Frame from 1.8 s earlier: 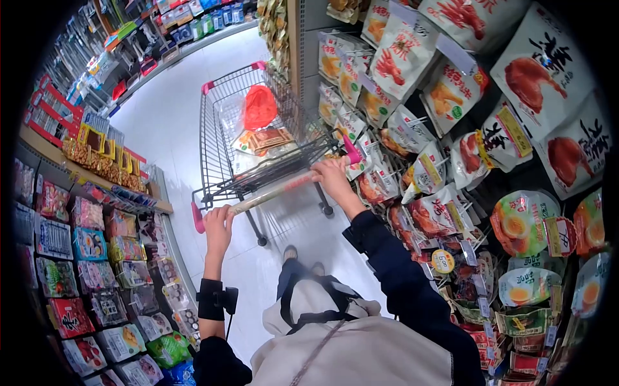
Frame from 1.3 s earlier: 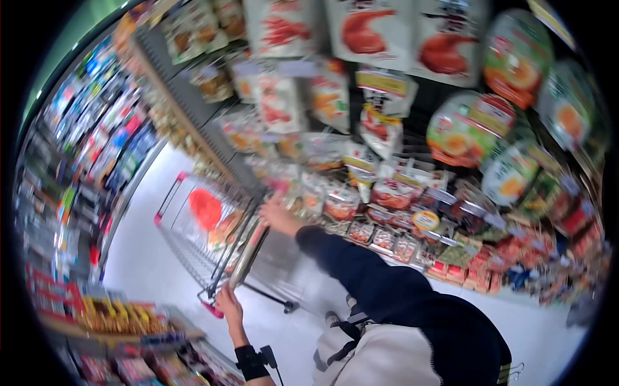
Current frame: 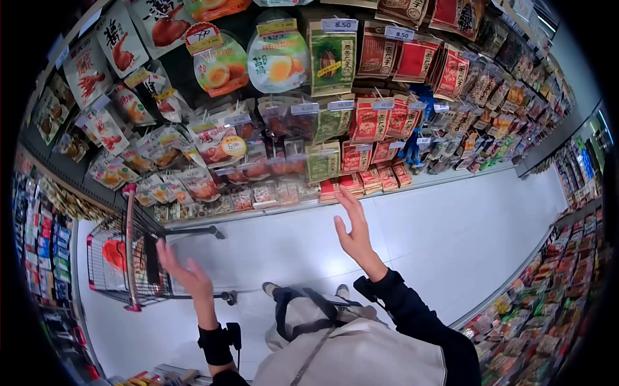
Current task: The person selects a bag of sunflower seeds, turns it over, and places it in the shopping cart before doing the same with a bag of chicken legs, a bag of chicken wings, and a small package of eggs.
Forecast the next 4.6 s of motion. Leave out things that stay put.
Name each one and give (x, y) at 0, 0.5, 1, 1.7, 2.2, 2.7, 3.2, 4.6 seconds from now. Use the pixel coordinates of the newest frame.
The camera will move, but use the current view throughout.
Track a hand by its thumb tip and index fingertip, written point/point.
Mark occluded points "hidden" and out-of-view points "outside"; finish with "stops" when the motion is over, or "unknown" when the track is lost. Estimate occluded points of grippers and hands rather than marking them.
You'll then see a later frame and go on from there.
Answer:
red and tan sunflower seed bag: (368, 121) (368, 121) (368, 121) (368, 121) (370, 120) (376, 126) (381, 152) (333, 116)
left hand: (187, 257)/(166, 242) (331, 255)/(326, 240) (316, 193)/(309, 173) (347, 160)/(341, 143) (360, 156)/(353, 140) (366, 161)/(359, 147) (371, 165)/(355, 150) (336, 139)/(317, 126)
right hand: (338, 217)/(338, 197) (431, 232)/(436, 213) (394, 189)/(390, 180) (398, 139)/(397, 136) (389, 104)/(390, 104) (393, 107)/(390, 109) (399, 127)/(395, 131) (392, 139)/(388, 111)

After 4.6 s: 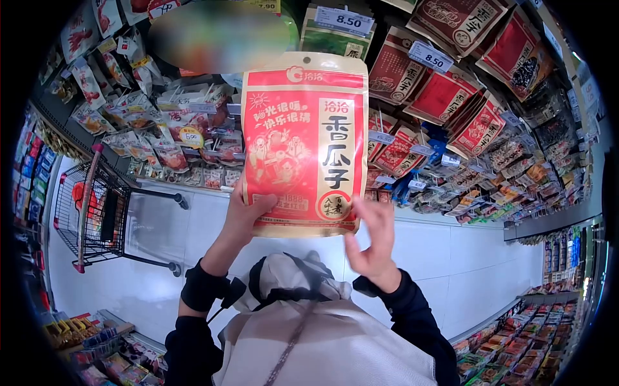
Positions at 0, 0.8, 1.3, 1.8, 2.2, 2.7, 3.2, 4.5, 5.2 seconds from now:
red and tan sunflower seed bag: (304, 147) (413, 141) (371, 172) (337, 174) (326, 188) (334, 225) (291, 301) (124, 382) (77, 337)
left hand: (276, 198)/(266, 165) (362, 247)/(384, 232) (306, 242)/(297, 179) (296, 252)/(282, 204) (297, 256)/(278, 221) (322, 300)/(295, 269) (297, 349)/(262, 326) outside (79, 354)/(76, 349)
right hand: (347, 232)/(355, 196) (391, 228)/(378, 190) (396, 239)/(374, 202) (361, 227)/(376, 193) (310, 240)/(315, 205) (345, 277)/(357, 249) (342, 317)/(332, 283) outside/(134, 380) (82, 332)/(76, 324)

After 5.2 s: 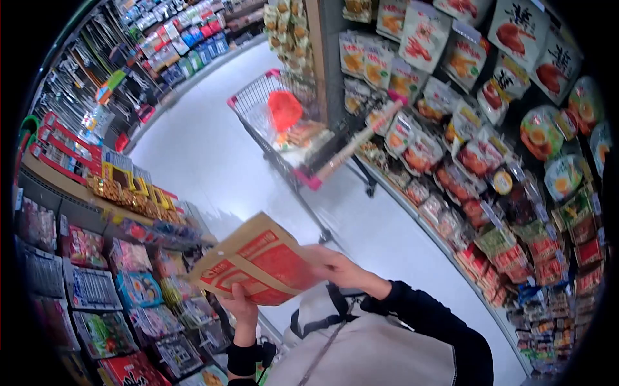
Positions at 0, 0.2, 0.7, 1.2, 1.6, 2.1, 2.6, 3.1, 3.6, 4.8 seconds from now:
red and tan sunflower seed bag: (257, 262) (235, 218) (223, 85) (287, 114) (285, 124) (291, 141) (285, 152) (285, 152) (285, 152) hidden
left hand: (232, 285)/(221, 270) (205, 236)/(201, 225) (201, 96)/(201, 93) (280, 110)/(283, 108) (282, 117)/(286, 120) (288, 144)/(289, 144) (312, 123)/(318, 121) (364, 194)/(381, 187) (424, 249)/(433, 246) (526, 325)/(529, 324)
right hand: (314, 272)/(300, 253) (305, 218)/(290, 198) (357, 133)/(363, 125) (342, 121)/(351, 120) (333, 127)/(338, 131) (333, 143)/(336, 147) (350, 195)/(354, 186) (372, 300)/(377, 291) (404, 343)/(407, 337) (507, 372)/(508, 368)

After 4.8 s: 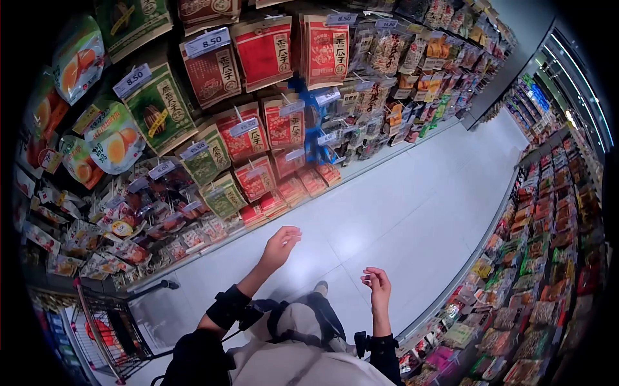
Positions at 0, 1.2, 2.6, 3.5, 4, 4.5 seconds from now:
blue sunflower seed bag: (316, 148) (316, 148) (326, 154) (331, 163) (340, 185) (363, 154)
left hand: (296, 239)/(298, 231) (321, 159)/(321, 159) (327, 149)/(324, 151) (322, 160)/(322, 161) (326, 182)/(330, 183) (348, 141)/(351, 143)
right hand: (373, 273)/(368, 270) (378, 164)/(373, 165) (328, 139)/(324, 137) (337, 148)/(338, 150) (349, 172)/(346, 176) (387, 156)/(376, 153)

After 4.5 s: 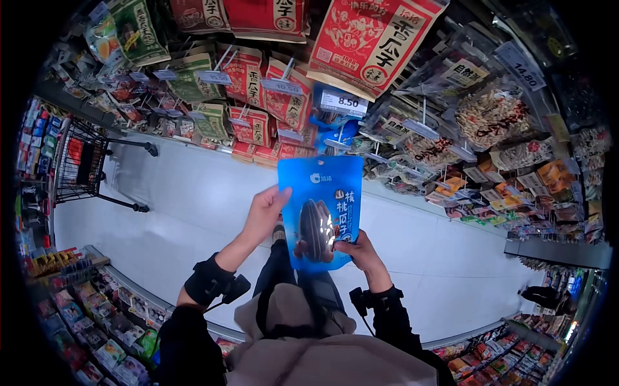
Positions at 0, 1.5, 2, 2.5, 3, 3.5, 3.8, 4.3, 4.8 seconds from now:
blue sunflower seed bag: (320, 212) (157, 251) (93, 298) (86, 293) (59, 243) (47, 236) (44, 234) (37, 222) (40, 191)
left hand: (289, 189)/(298, 194) (215, 297)/(167, 255) (102, 329)/(105, 300) (94, 323)/(93, 294) (60, 274)/(64, 246) (46, 260)/(50, 237) (43, 255)/(46, 238) (36, 239)/(37, 225) (37, 196)/(42, 193)
right hand: (334, 246)/(332, 228) (212, 301)/(176, 274) (141, 327)/(128, 329) (85, 306)/(69, 302) (47, 242)/(36, 236) (38, 231)/(31, 228) (35, 224)/(29, 220) (52, 190)/(49, 183) (51, 186)/(51, 179)

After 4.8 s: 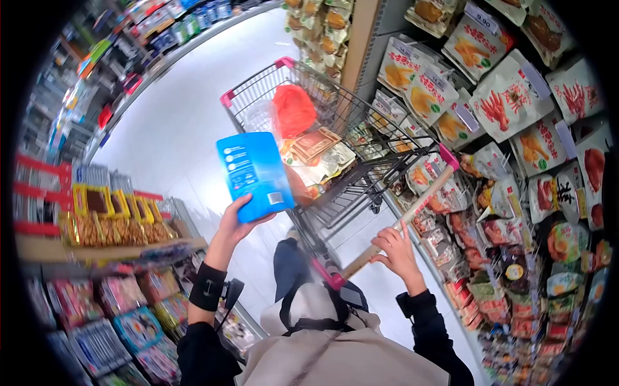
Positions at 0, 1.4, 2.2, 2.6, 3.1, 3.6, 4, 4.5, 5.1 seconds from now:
wire shopping cart with pink corners: (324, 154) (326, 162) (319, 154) (321, 155) (331, 165) (337, 170) stops
blue sunflower seed bag: (254, 177) (324, 184) stops
left hand: (250, 196)/(260, 188) (357, 160)/(354, 150) (377, 280)/(389, 261) (385, 278)/(387, 249) (414, 291)/(418, 270) (476, 280)/(478, 267) (496, 274)/(494, 266) (509, 282)/(504, 271) (519, 300)/(517, 289)
right hand: (372, 260)/(376, 242) (379, 275)/(384, 259) (403, 337)/(413, 331) (404, 385)/(410, 382) outside (466, 371)/(469, 368) (479, 360)/(482, 356) (500, 351)/(502, 347) (514, 341)/(515, 337)

